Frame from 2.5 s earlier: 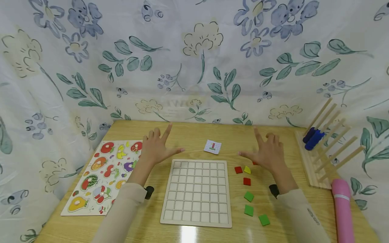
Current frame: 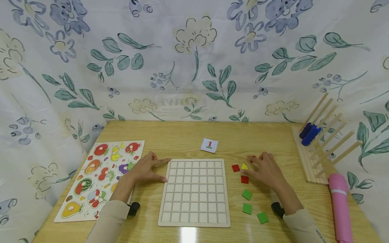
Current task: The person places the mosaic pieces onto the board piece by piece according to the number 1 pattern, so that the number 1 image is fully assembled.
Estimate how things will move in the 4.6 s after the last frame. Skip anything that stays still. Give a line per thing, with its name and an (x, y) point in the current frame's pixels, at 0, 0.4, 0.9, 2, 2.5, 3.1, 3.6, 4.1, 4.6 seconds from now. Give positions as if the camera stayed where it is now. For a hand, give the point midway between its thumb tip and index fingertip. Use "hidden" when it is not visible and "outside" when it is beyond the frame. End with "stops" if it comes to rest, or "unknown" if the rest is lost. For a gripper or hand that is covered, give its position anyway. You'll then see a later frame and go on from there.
yellow mosaic tile: (244, 167) (244, 167) (244, 167) (244, 167) (244, 167) (239, 166) (230, 164) (220, 165) (210, 167)
right hand: (242, 165) (239, 167) (240, 168) (242, 171) (243, 169) (237, 169) (229, 168) (218, 168) (209, 169)

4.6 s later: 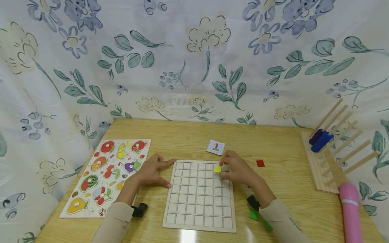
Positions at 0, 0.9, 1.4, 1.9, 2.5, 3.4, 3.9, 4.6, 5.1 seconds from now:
yellow mosaic tile: (218, 169) (209, 169) (202, 170) (199, 169) (195, 171) (194, 173) stops
right hand: (216, 172) (207, 170) (201, 171) (198, 170) (194, 172) (191, 174) (192, 171) (213, 166) (229, 167)

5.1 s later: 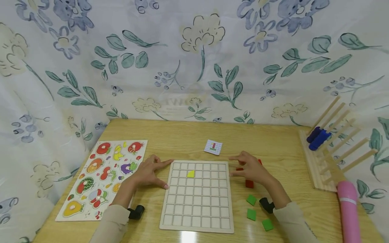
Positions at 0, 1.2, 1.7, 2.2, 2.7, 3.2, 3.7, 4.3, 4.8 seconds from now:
red mosaic tile: (260, 162) (260, 162) (258, 163) (258, 164) (259, 164) (254, 161) (248, 161) (236, 163) (227, 164)
right hand: (225, 167) (252, 160) (255, 161) (255, 163) (256, 165) (251, 162) (244, 163) (233, 165) (224, 166)

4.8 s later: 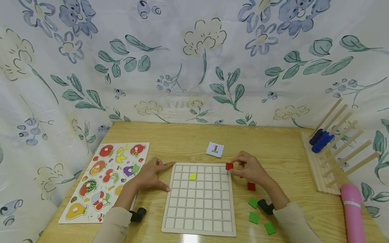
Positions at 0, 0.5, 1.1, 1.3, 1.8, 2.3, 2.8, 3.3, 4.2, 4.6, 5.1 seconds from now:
red mosaic tile: (229, 166) (219, 167) (211, 169) (209, 170) (204, 173) (201, 176) stops
right hand: (226, 168) (216, 169) (207, 171) (205, 172) (199, 175) (197, 178) (196, 177) (206, 168) (232, 168) (235, 171) (239, 173)

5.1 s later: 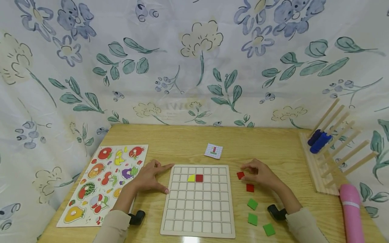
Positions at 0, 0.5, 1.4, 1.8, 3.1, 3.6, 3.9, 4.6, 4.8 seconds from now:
red mosaic tile: (241, 175) (241, 176) (242, 172) (241, 171) (233, 174) (225, 177) (222, 180) (214, 180) (212, 181)
right hand: (237, 174) (239, 177) (239, 174) (239, 174) (230, 176) (223, 179) (218, 182) (211, 183) (208, 183)

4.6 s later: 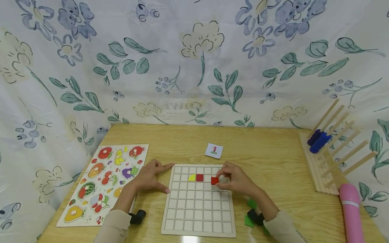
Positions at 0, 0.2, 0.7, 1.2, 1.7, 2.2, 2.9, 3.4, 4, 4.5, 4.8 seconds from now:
red mosaic tile: (215, 180) (212, 181) (207, 181) (202, 183) (200, 185) stops
right hand: (211, 183) (209, 183) (203, 183) (198, 185) (197, 187) (195, 188) (210, 174) (224, 172) (234, 175) (240, 177) (243, 181)

